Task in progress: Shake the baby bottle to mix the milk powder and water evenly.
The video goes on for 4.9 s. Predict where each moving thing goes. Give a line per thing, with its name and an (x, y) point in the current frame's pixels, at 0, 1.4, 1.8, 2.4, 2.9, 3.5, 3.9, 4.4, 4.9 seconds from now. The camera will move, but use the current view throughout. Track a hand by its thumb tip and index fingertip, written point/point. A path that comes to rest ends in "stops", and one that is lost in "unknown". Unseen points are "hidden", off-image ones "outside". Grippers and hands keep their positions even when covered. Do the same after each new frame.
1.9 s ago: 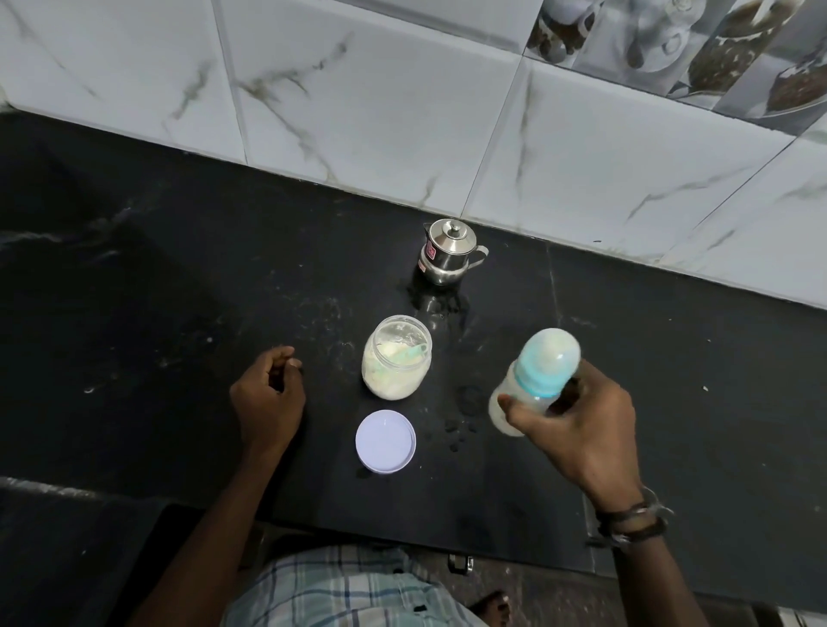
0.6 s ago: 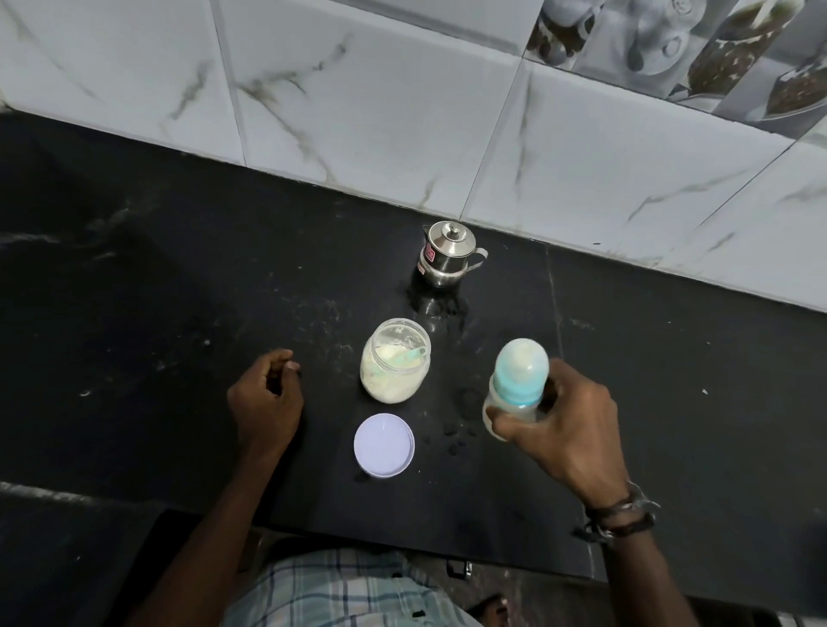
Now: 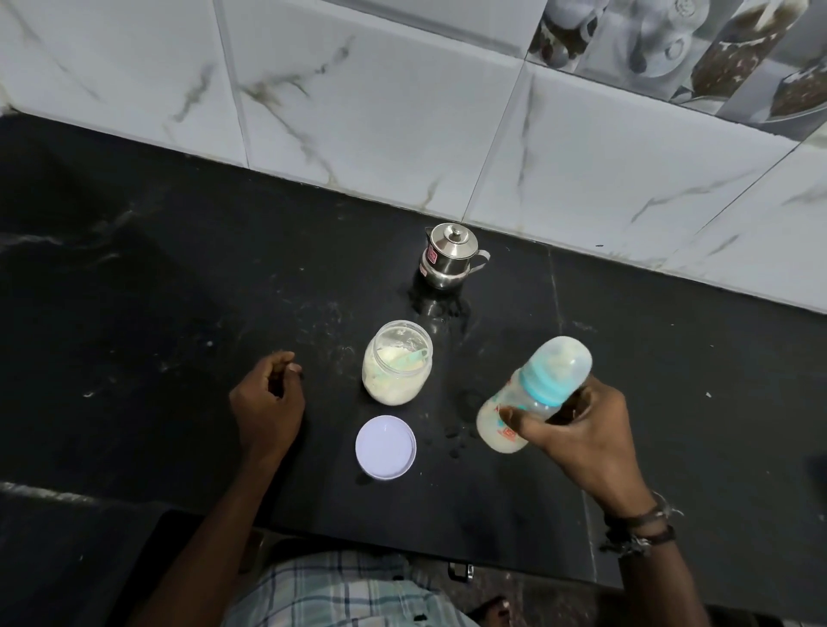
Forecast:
baby bottle with blue collar: (532, 394) (517, 382) (520, 387) (519, 392) (518, 394) (522, 396) (528, 391) stops

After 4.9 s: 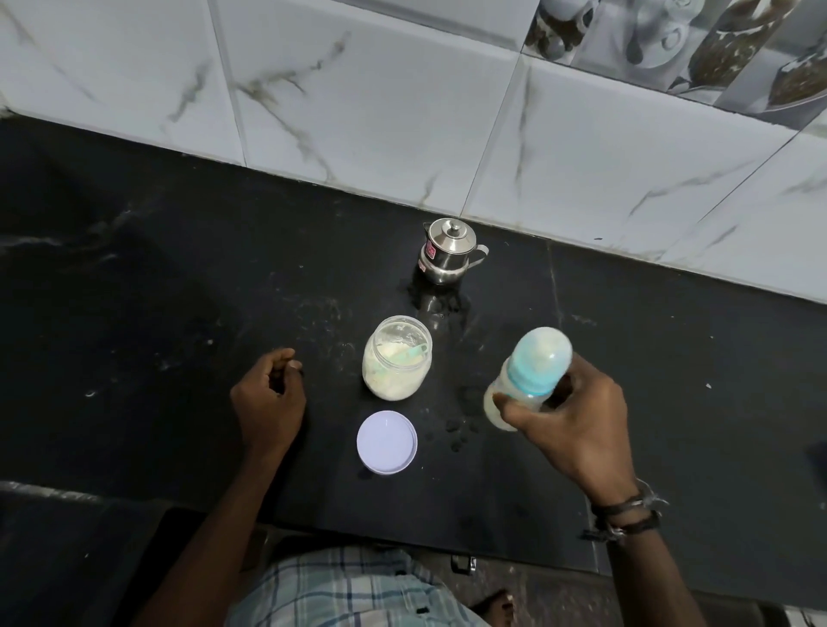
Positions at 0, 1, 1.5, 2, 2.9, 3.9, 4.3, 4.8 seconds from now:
baby bottle with blue collar: (527, 379) (529, 380) (535, 380) (528, 387) (523, 382) (515, 387) (510, 379) (496, 309)
right hand: (496, 398)/(522, 371) (498, 403)/(521, 375) (502, 401)/(526, 372) (498, 412)/(513, 377) (493, 406)/(515, 371) (489, 413)/(504, 377) (485, 403)/(502, 365) (475, 328)/(496, 301)

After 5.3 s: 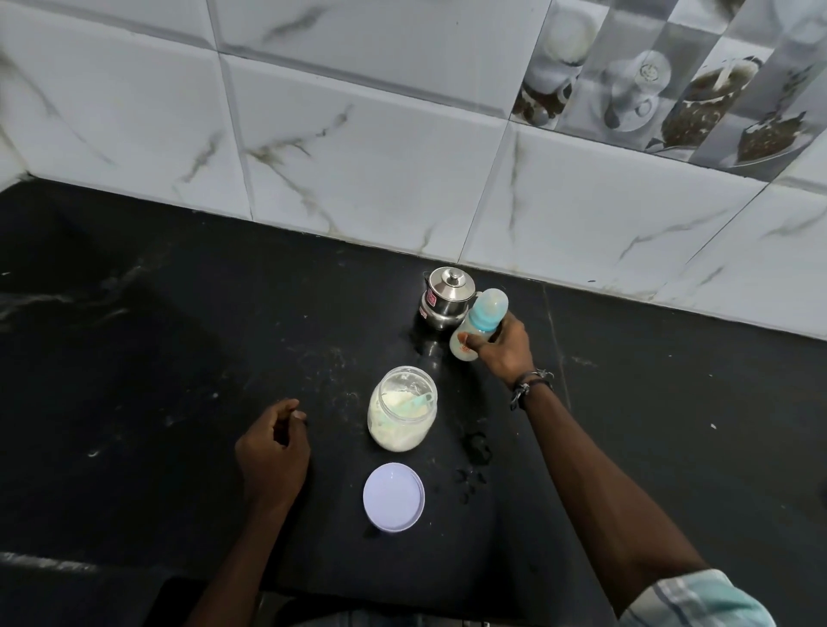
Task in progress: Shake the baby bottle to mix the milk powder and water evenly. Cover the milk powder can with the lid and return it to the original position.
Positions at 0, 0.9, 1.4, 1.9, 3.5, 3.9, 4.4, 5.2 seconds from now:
round lavender lid: (394, 496) (394, 496) (396, 494) (428, 484) (406, 389) stops
left hand: (295, 417)/(297, 401) (298, 416)/(298, 400) (299, 417)/(300, 400) (313, 412)/(308, 400) (425, 440)/(394, 384) (428, 444)/(389, 379) (429, 436)/(395, 379) (426, 443)/(392, 393)
right hand: (461, 340)/(481, 315) (470, 372)/(506, 349) (366, 516)/(406, 457) (406, 500)/(428, 450) (371, 399)/(402, 366) (381, 372)/(433, 375) (376, 366)/(422, 379) (380, 384)/(442, 385)

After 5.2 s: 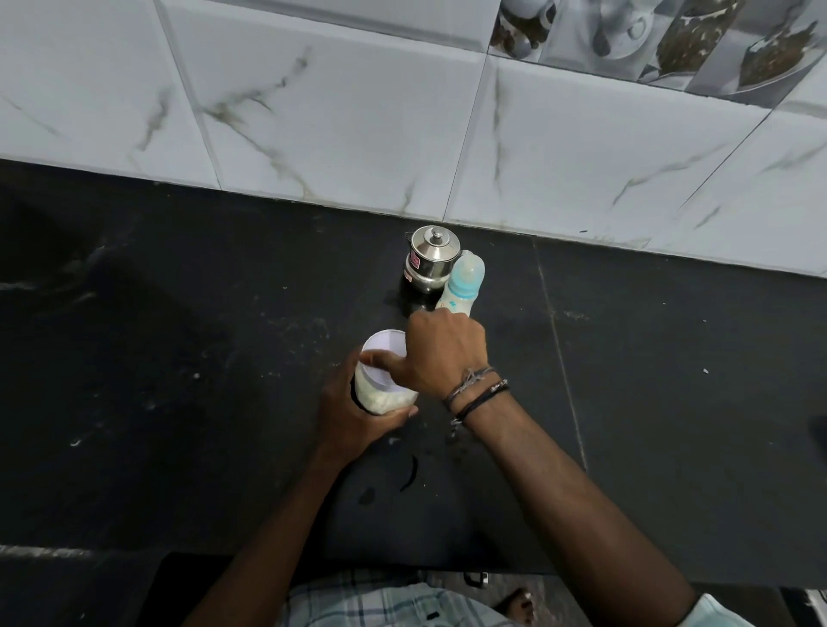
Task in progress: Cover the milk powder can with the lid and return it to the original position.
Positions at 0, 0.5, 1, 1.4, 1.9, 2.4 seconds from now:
round lavender lid: (389, 359) (389, 359) (390, 359) (390, 360) (383, 302) (411, 275)
clear jar of milk powder: (385, 381) (386, 381) (384, 381) (386, 382) (382, 323) (409, 294)
left hand: (416, 408)/(379, 360) (418, 415)/(368, 355) (409, 409)/(369, 355) (413, 427)/(373, 353) (406, 360)/(363, 297) (425, 335)/(394, 274)
right hand: (361, 352)/(425, 349) (367, 381)/(389, 328) (363, 373)/(399, 340) (359, 386)/(397, 333) (423, 396)/(446, 356) (453, 403)/(469, 375)

